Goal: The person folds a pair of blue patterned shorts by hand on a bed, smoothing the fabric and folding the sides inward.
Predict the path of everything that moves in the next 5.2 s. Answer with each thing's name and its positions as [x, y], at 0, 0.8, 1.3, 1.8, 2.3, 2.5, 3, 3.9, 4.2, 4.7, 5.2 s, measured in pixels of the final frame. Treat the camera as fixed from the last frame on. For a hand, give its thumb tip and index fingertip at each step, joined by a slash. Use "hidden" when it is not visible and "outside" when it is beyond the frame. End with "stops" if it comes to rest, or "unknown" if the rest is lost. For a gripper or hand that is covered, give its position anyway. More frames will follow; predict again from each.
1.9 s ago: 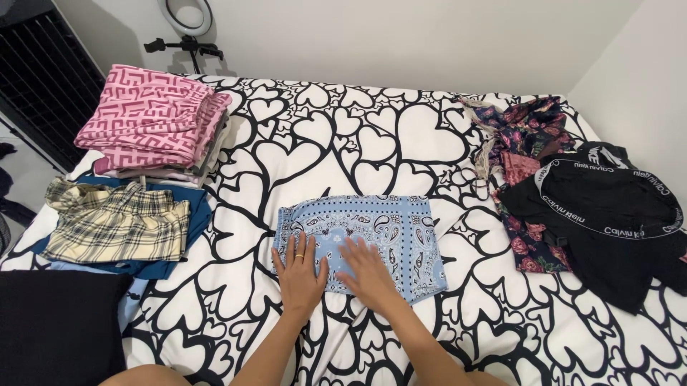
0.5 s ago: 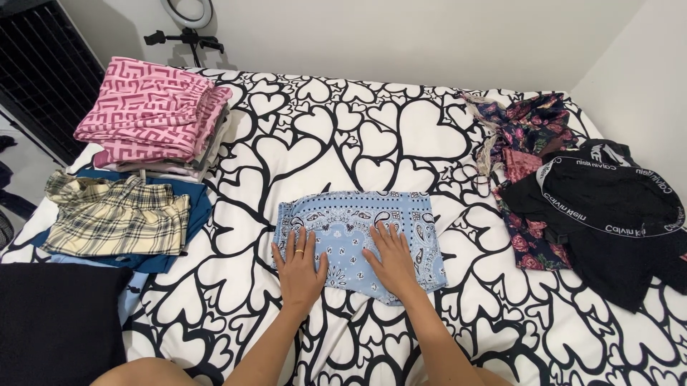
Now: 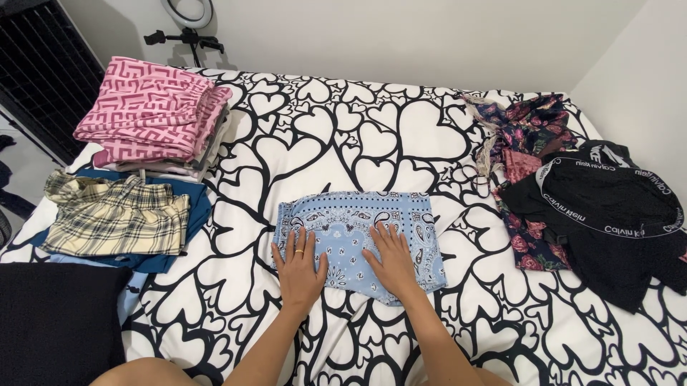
light blue bandana-print shorts: [361, 242] [361, 242] [361, 242] [361, 242] [361, 242] [361, 242] [355, 238] [395, 245] stops
left hand: [323, 254]/[309, 233] [324, 255]/[311, 234] [324, 255]/[311, 233] [324, 254]/[312, 232] [358, 232]/[345, 204] [326, 216]/[307, 193] [292, 231]/[279, 232] [367, 245]/[373, 236] [390, 272]/[396, 251] [389, 219]/[380, 192] [391, 225]/[381, 197]
right hand: [364, 252]/[373, 228] [364, 252]/[373, 228] [364, 251]/[374, 228] [390, 240]/[412, 220] [368, 246]/[382, 221] [369, 246]/[382, 222] [369, 243]/[381, 220] [399, 237]/[410, 218] [421, 225]/[437, 202] [397, 235]/[409, 213] [397, 237]/[413, 211]

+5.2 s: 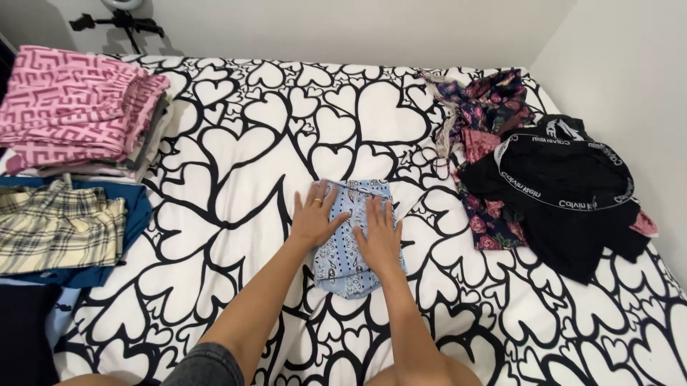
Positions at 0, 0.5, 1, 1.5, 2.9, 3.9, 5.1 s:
light blue bandana-print shorts: [353, 236] [353, 234] [302, 222] [303, 228] [302, 224] [305, 220] [315, 234]
left hand: [349, 215]/[337, 187] [340, 198]/[331, 182] [257, 228]/[251, 231] [308, 226]/[314, 212] [273, 247]/[249, 220] [254, 237]/[250, 226] [315, 240]/[315, 212]
right hand: [354, 228]/[370, 199] [371, 227]/[393, 209] [319, 233]/[327, 215] [334, 236]/[330, 212] [310, 247]/[322, 217] [352, 220]/[362, 187] [316, 239]/[319, 210]

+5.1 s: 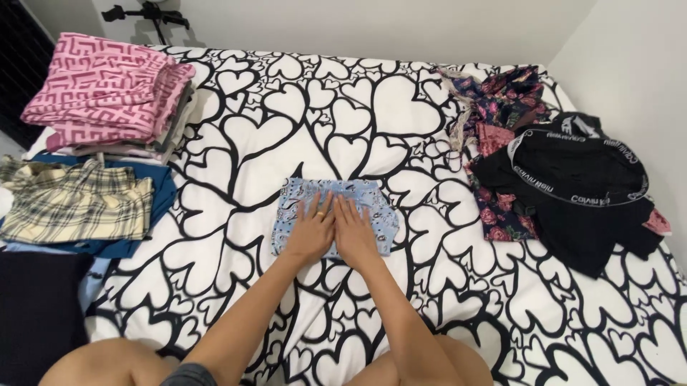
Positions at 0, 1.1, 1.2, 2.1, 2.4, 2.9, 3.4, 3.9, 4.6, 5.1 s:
left hand: [334, 226]/[335, 200] [306, 246]/[291, 214] [305, 246]/[291, 215] [334, 219]/[335, 193] [325, 221]/[313, 192] [336, 225]/[334, 198] [316, 229]/[296, 201] [314, 241]/[315, 218] stops
right hand: [335, 226]/[339, 198] [328, 232]/[342, 202] [330, 231]/[342, 201] [332, 228]/[336, 198] [347, 224]/[362, 196] [333, 230]/[343, 199] [356, 218]/[383, 195] [322, 239]/[332, 208] [324, 236]/[324, 211] [362, 220]/[363, 207]

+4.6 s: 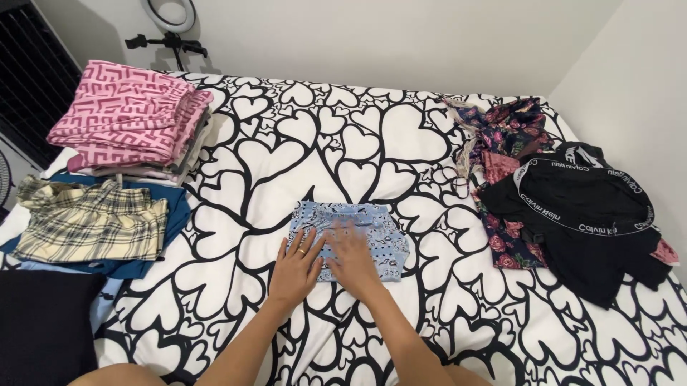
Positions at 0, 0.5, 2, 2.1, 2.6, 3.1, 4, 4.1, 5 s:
light blue bandana-print shorts: [347, 240] [347, 240] [347, 240] [343, 239] [370, 225] [368, 208] [348, 208] [341, 227] [339, 245]
left hand: [321, 259]/[323, 237] [322, 257]/[323, 235] [308, 239]/[289, 223] [299, 241]/[280, 230] [350, 254]/[340, 223] [318, 209]/[329, 180] [297, 219]/[320, 197] [296, 247]/[318, 228] [333, 238]/[327, 211]
right hand: [333, 256]/[333, 231] [370, 240]/[370, 228] [350, 242]/[368, 215] [344, 242]/[361, 214] [376, 220]/[372, 214] [405, 211]/[390, 200] [392, 230]/[384, 228] [388, 249]/[381, 248] [344, 238]/[357, 212]

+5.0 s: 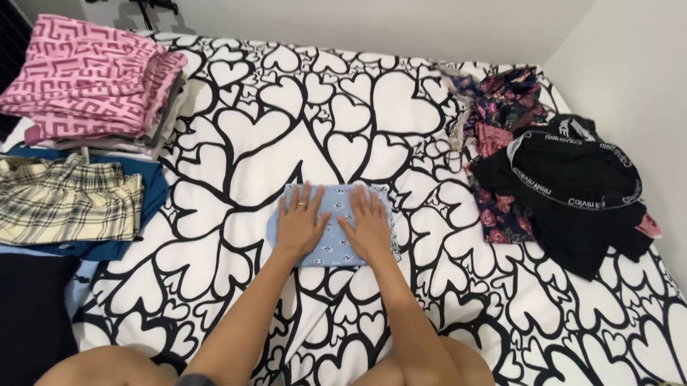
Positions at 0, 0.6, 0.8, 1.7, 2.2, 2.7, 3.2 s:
light blue bandana-print shorts: [334, 226] [334, 226] [334, 226] [334, 226] [353, 214] [369, 209] [373, 212]
left hand: [328, 217]/[321, 189] [335, 219]/[334, 193] [327, 214]/[318, 188] [296, 233]/[272, 214] [327, 195]/[309, 177] [423, 222]/[418, 202] [345, 208]/[321, 208]
right hand: [339, 216]/[352, 189] [337, 226]/[338, 198] [342, 220]/[352, 192] [344, 217]/[360, 191] [347, 202]/[349, 193] [411, 207]/[397, 198] [415, 205]/[388, 189]

